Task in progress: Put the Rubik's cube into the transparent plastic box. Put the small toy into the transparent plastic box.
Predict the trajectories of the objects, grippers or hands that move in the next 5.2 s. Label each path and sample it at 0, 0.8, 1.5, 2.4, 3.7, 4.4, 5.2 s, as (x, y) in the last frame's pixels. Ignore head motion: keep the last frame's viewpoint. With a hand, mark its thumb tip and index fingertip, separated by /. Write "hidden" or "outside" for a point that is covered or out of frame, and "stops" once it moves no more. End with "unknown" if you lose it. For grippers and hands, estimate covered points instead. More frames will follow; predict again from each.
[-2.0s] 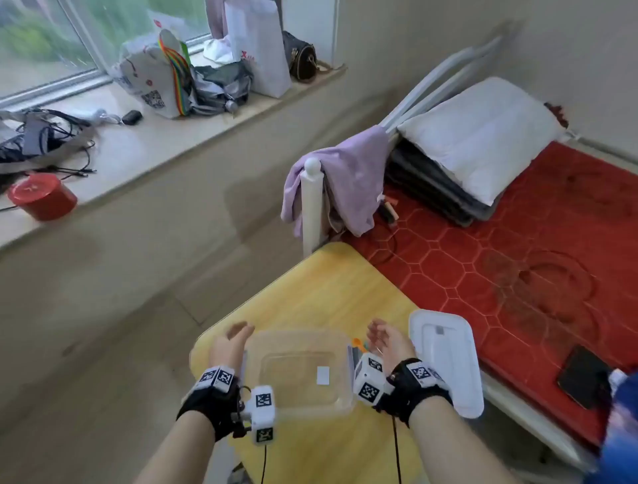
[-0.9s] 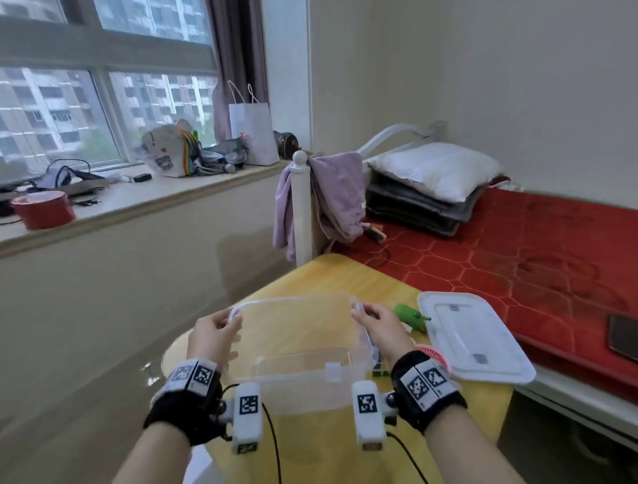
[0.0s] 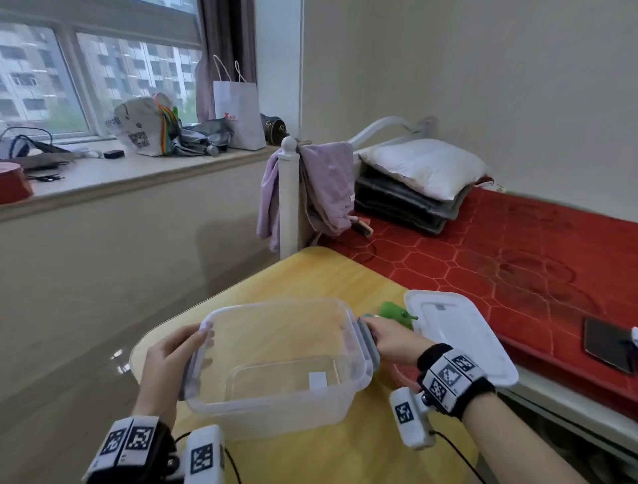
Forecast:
transparent plastic box: (279, 364) (271, 369) (257, 374) (278, 364) (260, 356) stops
Rubik's cube: hidden (308, 311) (234, 373) (219, 360) stops
small orange ball toy: hidden hidden hidden hidden (344, 278) (265, 390) (265, 390)
white tape roll: (384, 323) (384, 323) (384, 323) (384, 323) (384, 323) (384, 323) (370, 295)
left hand: (205, 331)/(214, 327) (202, 336)/(211, 331) (206, 332)/(214, 328) (206, 331)/(213, 327) (192, 325)/(200, 317) stops
right hand: (353, 351)/(346, 341) (314, 326)/(303, 286) (236, 376)/(224, 343) (378, 360)/(388, 334) (357, 283)/(350, 274) (337, 281)/(327, 275) (365, 293)/(370, 294)

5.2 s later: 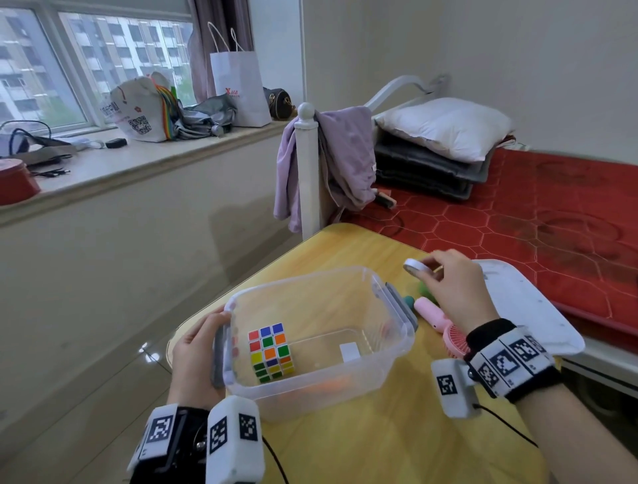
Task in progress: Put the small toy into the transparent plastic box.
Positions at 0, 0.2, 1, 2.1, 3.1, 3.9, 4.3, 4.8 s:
white tape roll: (418, 268) (374, 245) (279, 399) stops
teal and orange toy screwdriver: (408, 301) (408, 301) (408, 301) (317, 273) (346, 409) stops
small green toy: (425, 289) (425, 289) (425, 289) (425, 289) (425, 289) (414, 257) (335, 267) (304, 373)
right hand: (412, 267)/(416, 267) (384, 246)/(379, 241) (402, 269)/(382, 266) (333, 288)/(316, 268) (425, 248)/(417, 238) (419, 255)/(416, 243) (343, 270)/(331, 248) (325, 307)/(313, 295)

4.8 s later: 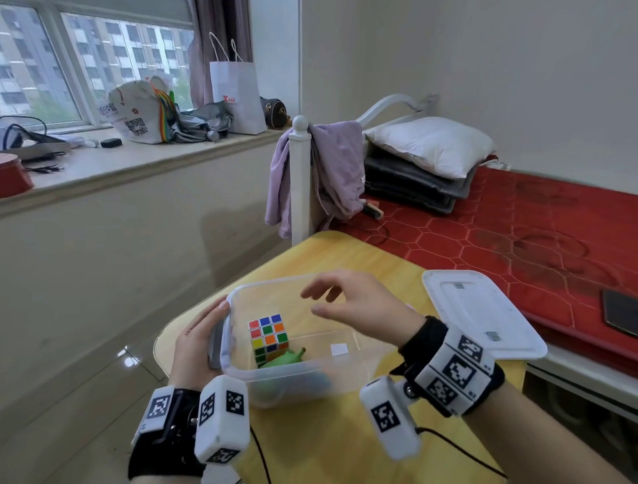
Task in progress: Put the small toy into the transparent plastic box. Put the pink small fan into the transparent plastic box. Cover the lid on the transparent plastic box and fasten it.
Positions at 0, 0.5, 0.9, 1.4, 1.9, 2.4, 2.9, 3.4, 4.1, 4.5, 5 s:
transparent plastic box: (304, 339) (304, 336) (304, 336) (310, 336) (308, 336) (311, 336) (318, 331) (337, 320) (347, 318) (356, 318) (348, 349)
white box lid with gray handle: (481, 312) (481, 312) (481, 312) (481, 312) (481, 312) (481, 312) (481, 312) (480, 310) (493, 293) (440, 213) (376, 280)
small pink handheld fan: (426, 336) (429, 339) (419, 333) (390, 256) (320, 331) (348, 343) stops
left hand: (224, 304)/(231, 294) (224, 304)/(233, 295) (223, 303)/(231, 295) (231, 307)/(239, 297) (233, 308)/(240, 295) (233, 302)/(242, 294) (241, 298)/(248, 293) (270, 284)/(276, 280) (284, 281)/(287, 276) (279, 291)/(290, 287) (276, 291)/(296, 292)
right hand: (311, 306)/(300, 295) (413, 329)/(417, 304) (410, 347)/(408, 308) (381, 274)/(384, 235) (318, 353)/(312, 335) (322, 329)/(313, 320) (442, 277)/(431, 274) (495, 334)/(512, 315) (508, 301)/(510, 302) (442, 258)/(430, 238) (390, 333)/(374, 308)

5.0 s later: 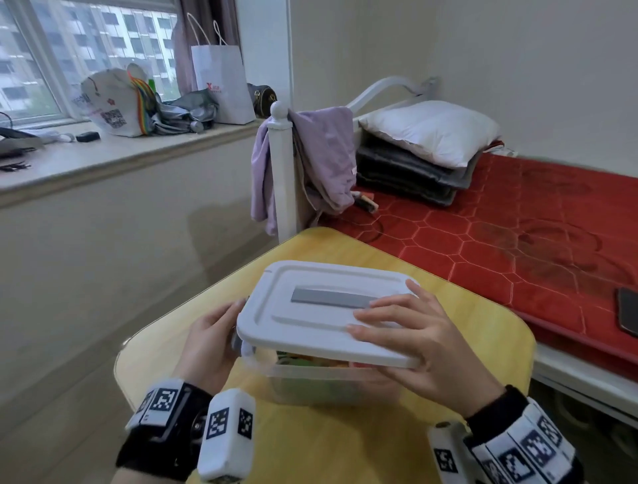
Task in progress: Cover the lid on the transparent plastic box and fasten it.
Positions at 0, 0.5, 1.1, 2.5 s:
transparent plastic box: (324, 367) (318, 373) (332, 370) (325, 350)
left hand: (245, 302)/(266, 304) (244, 291)/(266, 295) (253, 300)/(252, 287) (260, 300)/(270, 295)
right hand: (366, 356)/(349, 327) (353, 379)/(341, 354) (403, 317)/(397, 289) (394, 287)/(393, 269)

